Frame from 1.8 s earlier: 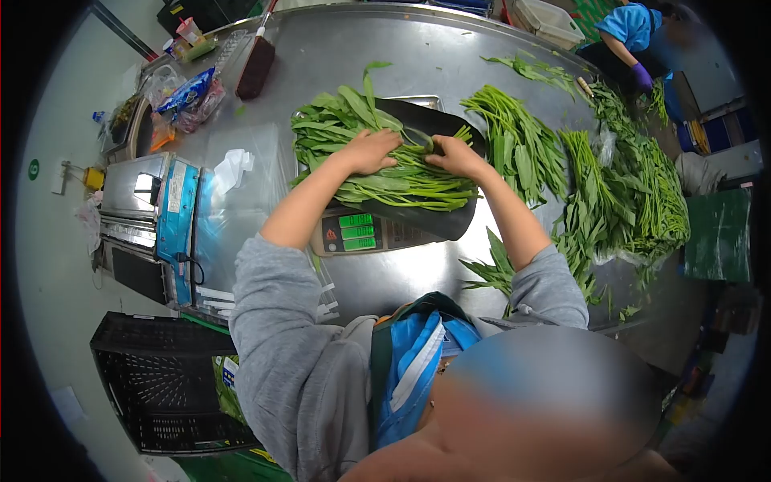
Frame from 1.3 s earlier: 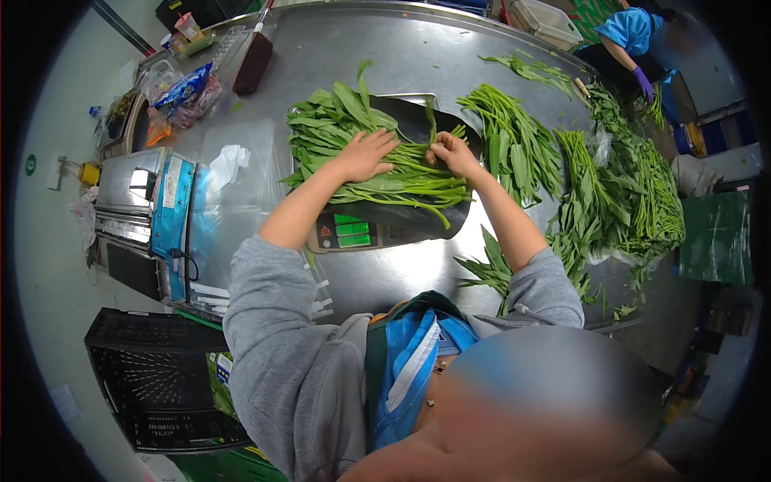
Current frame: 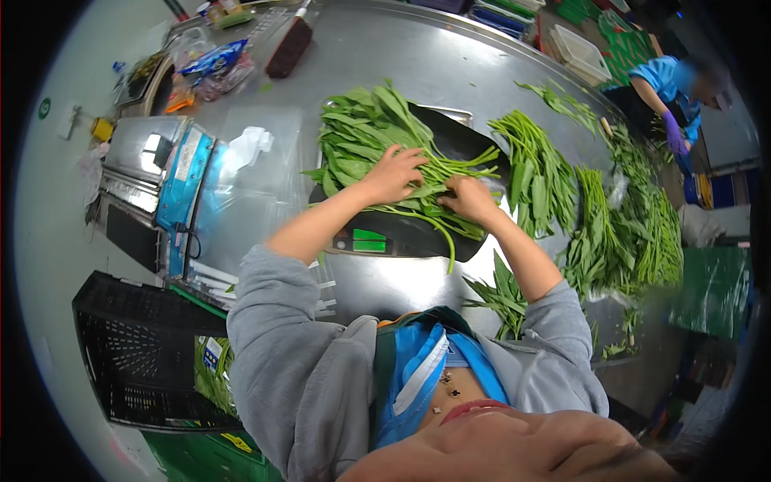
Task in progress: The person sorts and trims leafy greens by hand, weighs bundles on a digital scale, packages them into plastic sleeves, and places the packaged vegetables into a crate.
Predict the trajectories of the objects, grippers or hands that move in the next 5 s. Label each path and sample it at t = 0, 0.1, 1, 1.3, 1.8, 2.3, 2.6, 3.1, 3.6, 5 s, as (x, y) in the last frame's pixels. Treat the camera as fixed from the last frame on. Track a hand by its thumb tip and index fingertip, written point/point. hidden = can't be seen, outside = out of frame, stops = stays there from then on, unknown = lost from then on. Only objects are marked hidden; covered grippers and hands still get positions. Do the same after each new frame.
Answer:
handful of plucked leaves: hidden hidden (496, 167) (520, 174) (452, 191) (456, 183) (481, 168) (480, 183) (470, 189) (564, 183)
left hand: (410, 190)/(417, 185) (410, 190)/(417, 184) (407, 194)/(409, 188) (403, 198)/(410, 193) (406, 209)/(415, 199) (408, 199)/(416, 186) (403, 201)/(412, 190) (419, 213)/(432, 192) stops
right hand: (441, 201)/(448, 192) (439, 203)/(447, 195) (502, 153)/(494, 152) (542, 161)/(537, 153) (441, 193)/(446, 185) (451, 181)/(454, 176) (485, 177)/(484, 171) (481, 183)/(483, 176) (464, 200)/(452, 195) (553, 203)/(549, 202)

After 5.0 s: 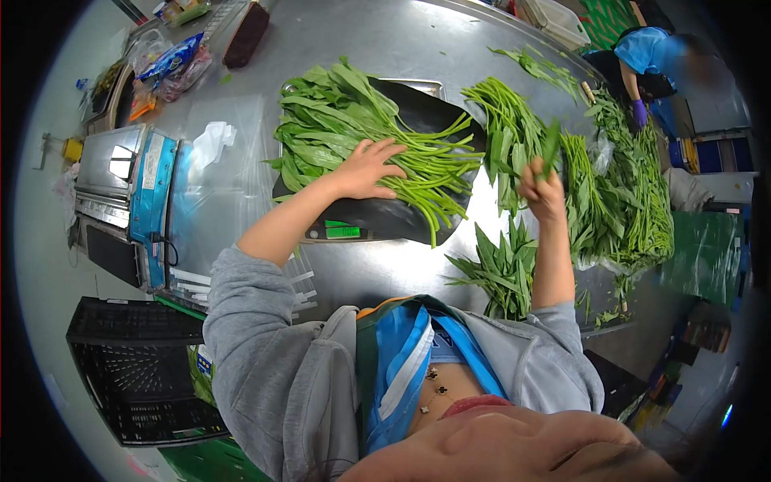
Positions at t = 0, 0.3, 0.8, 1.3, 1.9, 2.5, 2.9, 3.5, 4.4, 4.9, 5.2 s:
bunch of water spinach: (364, 142) (368, 144) (368, 144) (367, 126) (364, 146) stops
handful of plucked leaves: (547, 154) (631, 303) hidden hidden hidden hidden hidden hidden hidden hidden hidden
handful of plucked leaves: hidden hidden hidden hidden hidden hidden (412, 144) (485, 148) (410, 144) (443, 128) (402, 160)
left hand: (389, 198)/(402, 176) (366, 166)/(380, 143) (368, 299)/(375, 286) (388, 171)/(385, 166) (371, 196)/(375, 173) (368, 193)/(370, 169) (372, 155)/(375, 114) (361, 165)/(374, 134) (367, 176)/(383, 157) (371, 178)/(381, 161) (364, 187)/(370, 177)
right hand: (535, 177)/(531, 175) (618, 321)/(625, 307) (562, 378)/(562, 377) (419, 169)/(418, 160) (407, 165)/(405, 153) (392, 155)/(397, 152) (422, 146)/(418, 145) (467, 161)/(463, 157) (403, 149)/(401, 141) (430, 148)/(434, 148) (404, 175)/(409, 165)

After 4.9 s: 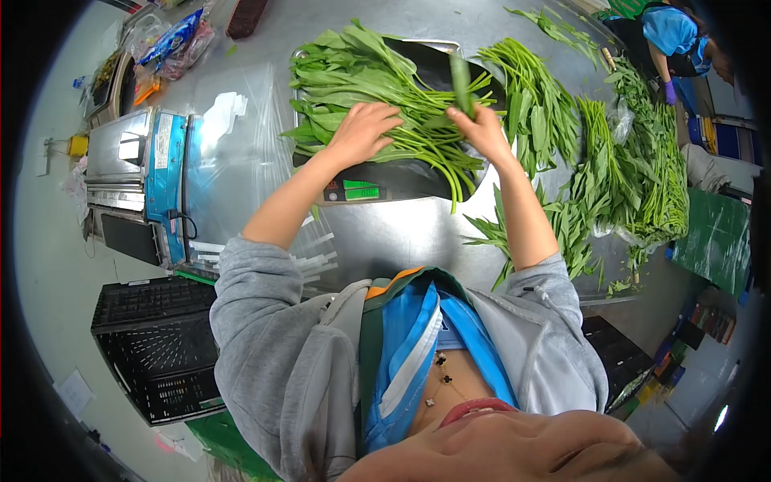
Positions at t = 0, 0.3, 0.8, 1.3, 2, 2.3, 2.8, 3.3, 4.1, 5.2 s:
handful of plucked leaves: (463, 92) (421, 122) (411, 121) (421, 106) (427, 104) (446, 108) (523, 90) (420, 89) (449, 66) (436, 86)
left hand: (389, 141)/(399, 124) (383, 151)/(389, 141) (379, 156)/(383, 146) (374, 160)/(382, 149) (384, 157)/(391, 131) (397, 156)/(406, 126) (394, 159)/(402, 130) (385, 151)/(393, 131) (382, 155)/(394, 140) (398, 88)/(400, 66)
right hand: (450, 112)/(453, 111) (424, 138)/(427, 127) (421, 144)/(426, 134) (425, 135)/(431, 123) (433, 121)/(435, 109) (443, 117)/(443, 112) (527, 102)/(524, 106) (425, 107)/(433, 90) (446, 87)/(450, 74) (439, 91)/(439, 85)

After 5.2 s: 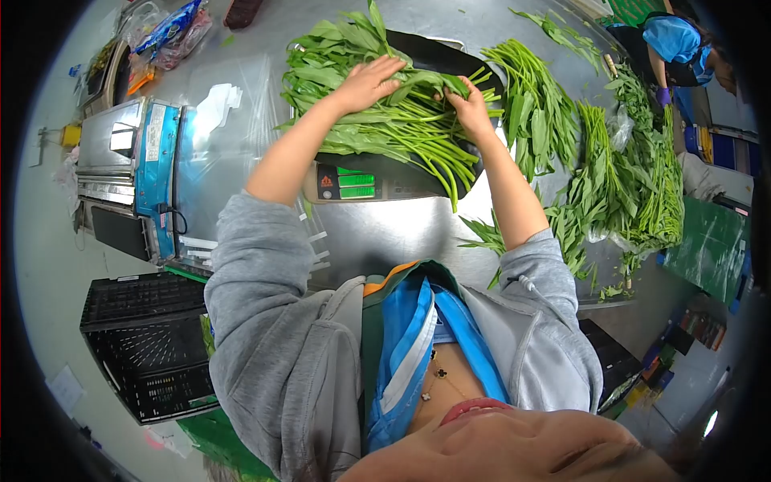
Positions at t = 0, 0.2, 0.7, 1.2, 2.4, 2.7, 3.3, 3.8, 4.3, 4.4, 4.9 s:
bunch of water spinach: (536, 99) (536, 99) (536, 99) (536, 99) (536, 99) (536, 99) (536, 99) (536, 99) (536, 99) (536, 99) (524, 85)
handful of plucked leaves: (438, 84) (466, 71) (485, 78) (426, 77) (548, 82) (652, 303) hidden hidden hidden hidden hidden
left hand: (399, 85)/(402, 62) (397, 98)/(399, 67) (395, 91)/(401, 62) (393, 89)/(393, 56) (392, 96)/(392, 62) (349, 89)/(356, 71) (409, 253)/(415, 248) (398, 250)/(409, 235) (398, 246)/(407, 230) stops
right hand: (442, 91)/(442, 84) (476, 84)/(475, 83) (469, 92)/(476, 85) (438, 89)/(441, 75) (543, 98)/(545, 89) (681, 304)/(685, 304) (623, 303)/(624, 297) (558, 252)/(558, 246) (534, 128)/(564, 111) (521, 98)/(553, 75) (512, 68)/(518, 50)

